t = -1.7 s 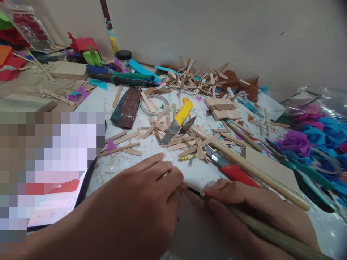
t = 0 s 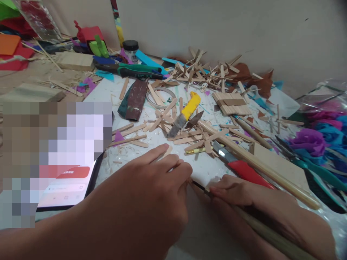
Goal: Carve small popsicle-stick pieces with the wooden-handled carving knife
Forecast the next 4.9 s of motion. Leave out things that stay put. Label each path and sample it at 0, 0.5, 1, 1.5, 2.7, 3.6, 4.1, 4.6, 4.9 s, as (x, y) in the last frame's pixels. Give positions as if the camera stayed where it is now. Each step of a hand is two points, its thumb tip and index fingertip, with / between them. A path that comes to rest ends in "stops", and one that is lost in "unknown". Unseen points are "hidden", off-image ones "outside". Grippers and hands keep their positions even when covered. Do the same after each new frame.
wooden-handled carving knife: (253, 222) (261, 223) (258, 224) (259, 217) (276, 216) (262, 213) (264, 211) (260, 211) (262, 207)
small carved popsicle-stick piece: (194, 190) (194, 189) (194, 188) (194, 190) (195, 188) (195, 176) stops
left hand: (170, 197)/(168, 211) (168, 200)/(174, 210) (169, 199)/(170, 211) (168, 196)/(172, 205) (175, 190)/(177, 197) (190, 201)/(187, 193) (207, 226)/(203, 199) (217, 252)/(186, 197) (182, 194)/(180, 201)
right hand: (211, 189)/(211, 212) (214, 193)/(216, 214) (217, 193)/(218, 212) (218, 193)/(220, 209) (230, 187)/(224, 197) (222, 187)/(213, 194) (219, 185)/(214, 192) (217, 186)/(211, 194) (215, 184)/(212, 194)

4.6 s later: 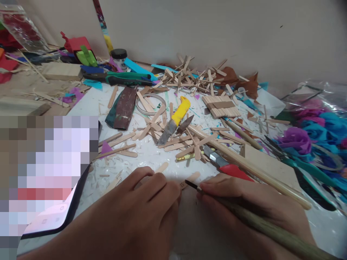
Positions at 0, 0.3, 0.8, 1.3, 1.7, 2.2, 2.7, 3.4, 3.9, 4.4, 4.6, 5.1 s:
wooden-handled carving knife: (249, 218) (250, 215) (250, 216) (245, 209) (241, 209) (245, 215) (234, 240) (230, 235) (231, 238) (235, 229) (234, 229) (231, 232)
small carved popsicle-stick piece: (185, 183) (185, 185) (182, 189) (177, 193) (177, 191) (178, 191) (183, 195) (180, 194) (178, 197) (180, 194) stops
left hand: outside/(178, 206) (171, 205)/(171, 211) (164, 195)/(165, 212) (161, 199)/(160, 216) (158, 199)/(161, 216) (155, 205)/(166, 209) (167, 212)/(171, 231) (171, 213)/(173, 214) (168, 213)/(172, 212) (168, 210)/(171, 216) (168, 212)/(169, 218) (166, 212)/(169, 216)
right hand: (208, 193)/(201, 202) (205, 191)/(201, 203) (203, 194)/(198, 206) (198, 195)/(194, 209) (199, 196)/(193, 210) (201, 199)/(196, 209) (202, 209)/(204, 221) (203, 211)/(208, 224) (197, 218)/(200, 230) (202, 209)/(201, 221) (202, 208)/(200, 221) (193, 213)/(198, 227)

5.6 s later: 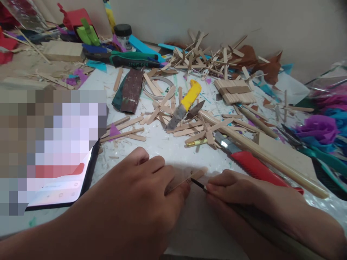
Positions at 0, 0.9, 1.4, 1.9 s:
wooden-handled carving knife: (247, 218) (249, 215) (294, 212) (316, 232)
small carved popsicle-stick piece: (189, 180) (190, 179) (192, 179) (198, 199)
left hand: (173, 191)/(183, 194) (176, 190)/(181, 192) (182, 192)/(181, 196) (186, 216)/(178, 219)
right hand: (208, 193)/(216, 212) (210, 193)/(214, 213) (227, 179)/(232, 193) (227, 195)/(221, 199)

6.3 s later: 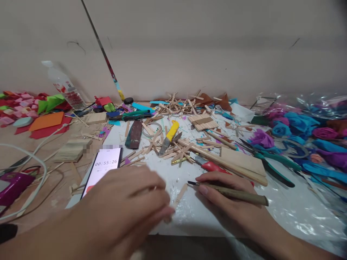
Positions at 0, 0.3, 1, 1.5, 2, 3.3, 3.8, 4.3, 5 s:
wooden-handled carving knife: (229, 193) (245, 197) (223, 198) (219, 196) (215, 196) hidden hidden (227, 200) (219, 196)
small carved popsicle-stick piece: (181, 195) (181, 195) (173, 193) (172, 199) (170, 197) (172, 195) (172, 195) (174, 198) (173, 200)
left hand: (164, 206)/(165, 198) (175, 207)/(182, 189) (183, 204)/(182, 185) (186, 212)/(183, 188) (185, 208)/(182, 187) (188, 213)/(180, 182) (190, 214)/(181, 183) (186, 217)/(181, 183) (188, 217)/(182, 186)
right hand: (199, 183)/(195, 185) (207, 183)/(203, 181) (193, 195)/(192, 197) (188, 195)/(188, 205) (186, 194)/(184, 204) unknown

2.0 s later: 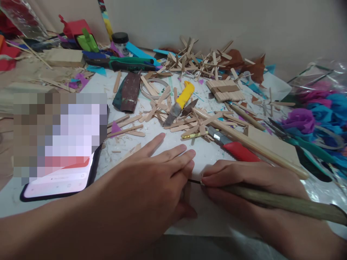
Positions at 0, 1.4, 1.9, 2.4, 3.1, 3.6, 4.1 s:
wooden-handled carving knife: (268, 199) hidden hidden (278, 202) (269, 196) stops
left hand: (202, 203)/(194, 170) (205, 207)/(191, 164) (208, 209)/(193, 165) (197, 208)/(193, 165) (201, 209)/(194, 169) stops

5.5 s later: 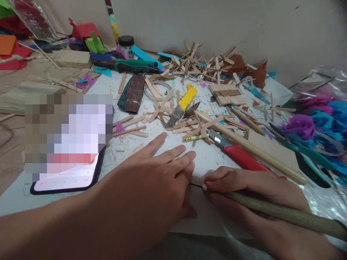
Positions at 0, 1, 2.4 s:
wooden-handled carving knife: (268, 208) (278, 185) (273, 204)
small carved popsicle-stick piece: (188, 193) (196, 192) (195, 194)
left hand: (197, 204)/(192, 174) (175, 187)/(174, 202) (168, 180)/(171, 208)
right hand: (209, 185)/(213, 206) (218, 174)/(221, 192) (210, 186)/(219, 209)

